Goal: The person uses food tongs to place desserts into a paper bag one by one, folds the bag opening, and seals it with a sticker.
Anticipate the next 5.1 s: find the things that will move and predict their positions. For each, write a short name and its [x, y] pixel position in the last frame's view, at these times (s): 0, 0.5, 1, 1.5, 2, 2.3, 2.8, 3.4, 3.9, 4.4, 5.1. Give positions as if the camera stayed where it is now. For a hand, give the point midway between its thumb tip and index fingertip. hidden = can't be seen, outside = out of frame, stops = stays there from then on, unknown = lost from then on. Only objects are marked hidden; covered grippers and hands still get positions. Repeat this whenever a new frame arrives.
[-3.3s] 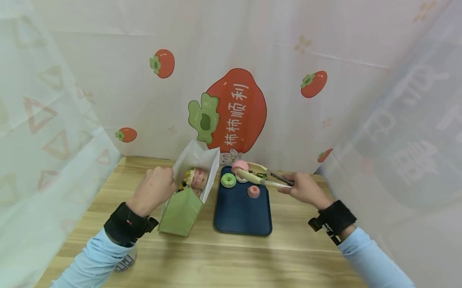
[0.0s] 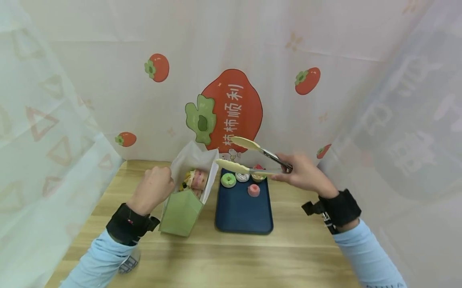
cream-tipped food tongs: [256, 159] [273, 178] [271, 180] [272, 172] [243, 159] [219, 164] [201, 175] [200, 171] [200, 168] [234, 139] [265, 192]
fruit-topped cake: [258, 174] [258, 174] [260, 173] [259, 162] [218, 149] [196, 166] [188, 178] [188, 187] [195, 191] stops
right hand: [269, 174] [282, 190] [277, 192] [279, 184] [256, 168] [234, 170] [206, 167] [194, 175] [208, 164] [247, 154] [274, 205]

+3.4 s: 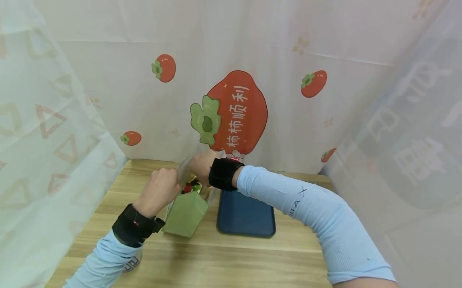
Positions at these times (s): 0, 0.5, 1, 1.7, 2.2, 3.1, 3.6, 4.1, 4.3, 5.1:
cream-tipped food tongs: [205, 172] [205, 169] [240, 140] [269, 194] [272, 200] [268, 177] [234, 168] [209, 169] [201, 173] [212, 164]
small pink cake with red center: [257, 192] [257, 192] [257, 192] [257, 192] [256, 191] [241, 163] [203, 164] [196, 173] [189, 176] hidden
right hand: [199, 176] [214, 165] [253, 156] [278, 207] [280, 212] [279, 190] [248, 177] [217, 168] [203, 168] [221, 168]

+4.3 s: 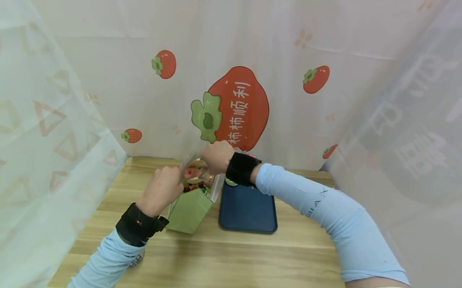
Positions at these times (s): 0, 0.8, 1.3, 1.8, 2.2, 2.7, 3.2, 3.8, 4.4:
cream-tipped food tongs: [203, 170] [214, 161] [251, 153] [261, 178] [260, 178] [268, 167] [255, 160] [215, 170] [199, 176]
white donut with chocolate drizzle: [245, 173] [245, 173] [245, 173] [245, 173] [243, 172] [248, 157] [225, 150] [195, 179] hidden
right hand: [205, 166] [223, 166] [264, 171] [271, 188] [269, 186] [280, 178] [271, 167] [225, 167] [211, 176]

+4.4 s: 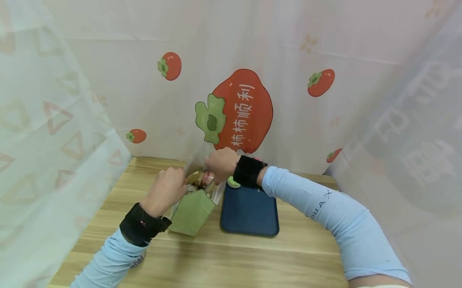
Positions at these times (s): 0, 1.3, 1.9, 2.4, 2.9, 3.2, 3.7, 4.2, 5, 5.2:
cream-tipped food tongs: [201, 178] [258, 168] [249, 184] [252, 182] [266, 163] [257, 151] [219, 169] [199, 180] [202, 170] [214, 162]
green donut: [234, 182] [234, 182] [234, 182] [236, 177] [245, 153] [231, 142] [199, 177] hidden hidden hidden
right hand: [214, 178] [264, 180] [257, 191] [260, 193] [275, 175] [270, 162] [231, 167] [209, 184] [215, 174] [227, 162]

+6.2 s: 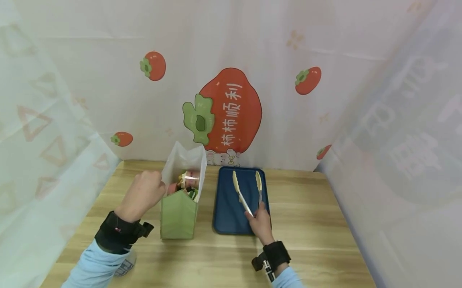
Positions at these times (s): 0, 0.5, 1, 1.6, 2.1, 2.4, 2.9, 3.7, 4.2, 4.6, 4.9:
landscape-print paper bag: [182, 196] [182, 196] [178, 197] [177, 199] [181, 194] [181, 196] [177, 206] [238, 248] stops
cream-tipped food tongs: [250, 196] [250, 202] [248, 201] [252, 208] stops
left hand: [153, 187] [152, 187] [151, 188] [169, 190] [170, 197] [166, 200] [147, 202] [206, 230] [203, 232] [203, 238] [211, 237]
right hand: [248, 211] [247, 214] [243, 200] [186, 153] [174, 154] [180, 156] [200, 172] [268, 229] [269, 230] [266, 237] [267, 239]

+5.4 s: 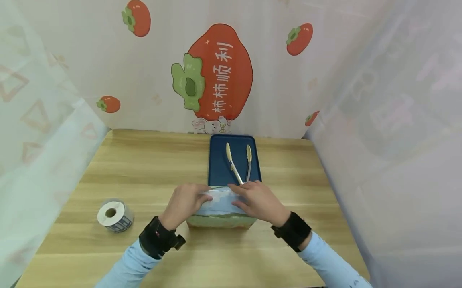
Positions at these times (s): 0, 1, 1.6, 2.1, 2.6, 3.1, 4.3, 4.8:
landscape-print paper bag: [221, 207] [229, 206] [227, 206] [224, 207] [224, 208] [224, 210] [219, 205] [205, 202]
left hand: [208, 196] [213, 192] [222, 194] [193, 191] [193, 191] [192, 192] [183, 189] [107, 200]
right hand: [228, 196] [268, 195] [241, 195] [242, 196] [254, 194] [254, 195] [247, 191] [169, 185]

